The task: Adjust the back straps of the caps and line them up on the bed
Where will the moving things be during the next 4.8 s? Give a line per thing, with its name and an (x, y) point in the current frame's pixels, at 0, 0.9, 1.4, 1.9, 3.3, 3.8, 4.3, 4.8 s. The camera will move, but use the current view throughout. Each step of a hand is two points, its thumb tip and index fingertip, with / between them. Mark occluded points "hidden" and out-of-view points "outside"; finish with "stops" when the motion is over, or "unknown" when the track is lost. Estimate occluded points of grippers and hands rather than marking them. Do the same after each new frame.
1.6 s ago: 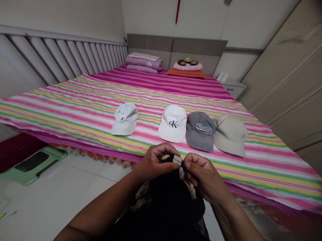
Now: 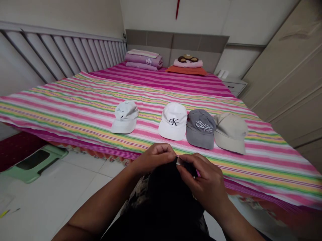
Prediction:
navy baseball cap: (175, 193) (175, 193) (178, 192) (177, 192) (145, 164) (147, 162) (149, 156) (146, 104)
left hand: (173, 154)/(174, 159) (178, 161)/(170, 165) (178, 162)/(171, 165) (177, 156)/(177, 156) (132, 139)/(139, 140) (128, 156)/(134, 156) (133, 160)/(134, 155) (135, 108)/(136, 102)
right hand: (181, 165)/(179, 159) (183, 160)/(178, 158) (184, 162)/(186, 171) (183, 161)/(187, 169) (162, 152)/(159, 151) (165, 155)/(160, 155) unknown

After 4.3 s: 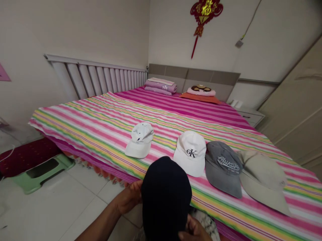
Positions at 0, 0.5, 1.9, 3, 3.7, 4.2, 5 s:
navy baseball cap: (166, 195) (167, 131) (166, 145) stops
pale blue-white cap with small logo: (140, 140) (140, 140) (131, 135) outside outside outside outside
left hand: (147, 196)/(149, 189) (156, 133)/(156, 127) (134, 161)/(131, 153) (174, 195)/(184, 204) (208, 228)/(202, 214) outside/(232, 239) outside

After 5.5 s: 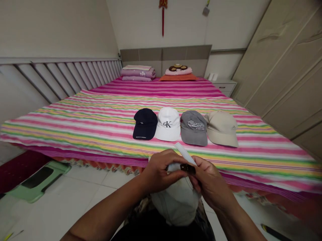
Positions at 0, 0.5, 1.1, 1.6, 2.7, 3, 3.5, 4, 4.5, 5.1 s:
pale blue-white cap with small logo: (176, 199) (175, 200) (168, 195) (163, 198) (170, 201) (170, 200) (169, 197) (168, 198) stops
left hand: (188, 174)/(189, 164) (186, 172)/(189, 163) (173, 164)/(173, 153) (165, 160)/(170, 150) (176, 164)/(177, 151) (173, 162)/(172, 148) (173, 161)/(173, 151) (174, 162)/(174, 152) (167, 154)/(173, 157) (167, 162)/(167, 162)
right hand: (185, 161)/(189, 171) (185, 161)/(185, 165) (194, 160)/(191, 168) (186, 167)/(186, 178) (177, 156)/(181, 170) (177, 162)/(181, 169) (179, 158)/(182, 166) (178, 159)/(181, 165) (177, 159)/(181, 165) (175, 160)/(179, 165)

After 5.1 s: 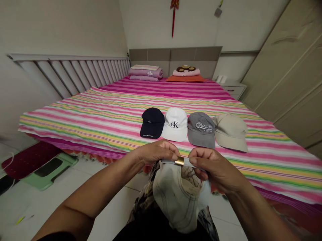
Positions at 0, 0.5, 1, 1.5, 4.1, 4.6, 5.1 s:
pale blue-white cap with small logo: (180, 195) (180, 195) (180, 188) (195, 189) (154, 161) (123, 113) (128, 121)
left hand: (179, 159)/(178, 160) (185, 161)/(180, 162) (181, 152)/(177, 154) unknown
right hand: (188, 158)/(192, 164) (190, 157)/(194, 163) (199, 155)/(189, 161) (216, 139)/(209, 145) (164, 163)/(161, 157) (169, 163)/(167, 158) (168, 162)/(167, 158)

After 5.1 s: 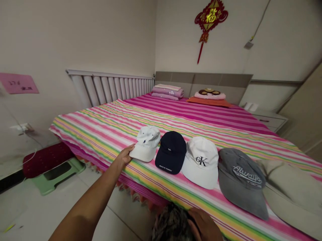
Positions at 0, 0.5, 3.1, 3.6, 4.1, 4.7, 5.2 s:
pale blue-white cap with small logo: (146, 143) (146, 143) (147, 147) (147, 143) outside hidden hidden
left hand: (136, 148)/(138, 142) (137, 148)/(139, 142) (153, 176)/(154, 180) (142, 160)/(141, 153) outside outside outside
right hand: (190, 219)/(188, 211) (190, 204)/(186, 204) outside unknown

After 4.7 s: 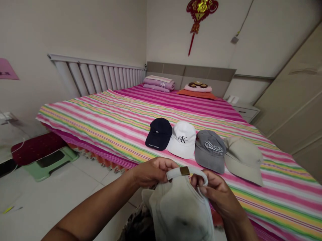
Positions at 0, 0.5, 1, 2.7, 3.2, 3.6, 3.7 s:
navy baseball cap: (159, 133) (159, 133) (159, 133) (191, 122) (182, 143) (185, 169) (189, 184)
pale blue-white cap with small logo: (181, 209) (188, 219) (175, 202) (142, 130) (143, 126) stops
left hand: (171, 184)/(182, 174) (187, 190)/(187, 193) (169, 178)/(168, 179) (140, 110)/(140, 115) (154, 128)/(157, 128) (167, 149)/(174, 140) (171, 159)/(179, 146)
right hand: (201, 187)/(201, 185) (205, 188)/(203, 195) (202, 175)/(202, 184) (197, 139)/(199, 136) (193, 157)/(190, 150) (193, 179)/(191, 177) (206, 169)/(197, 167)

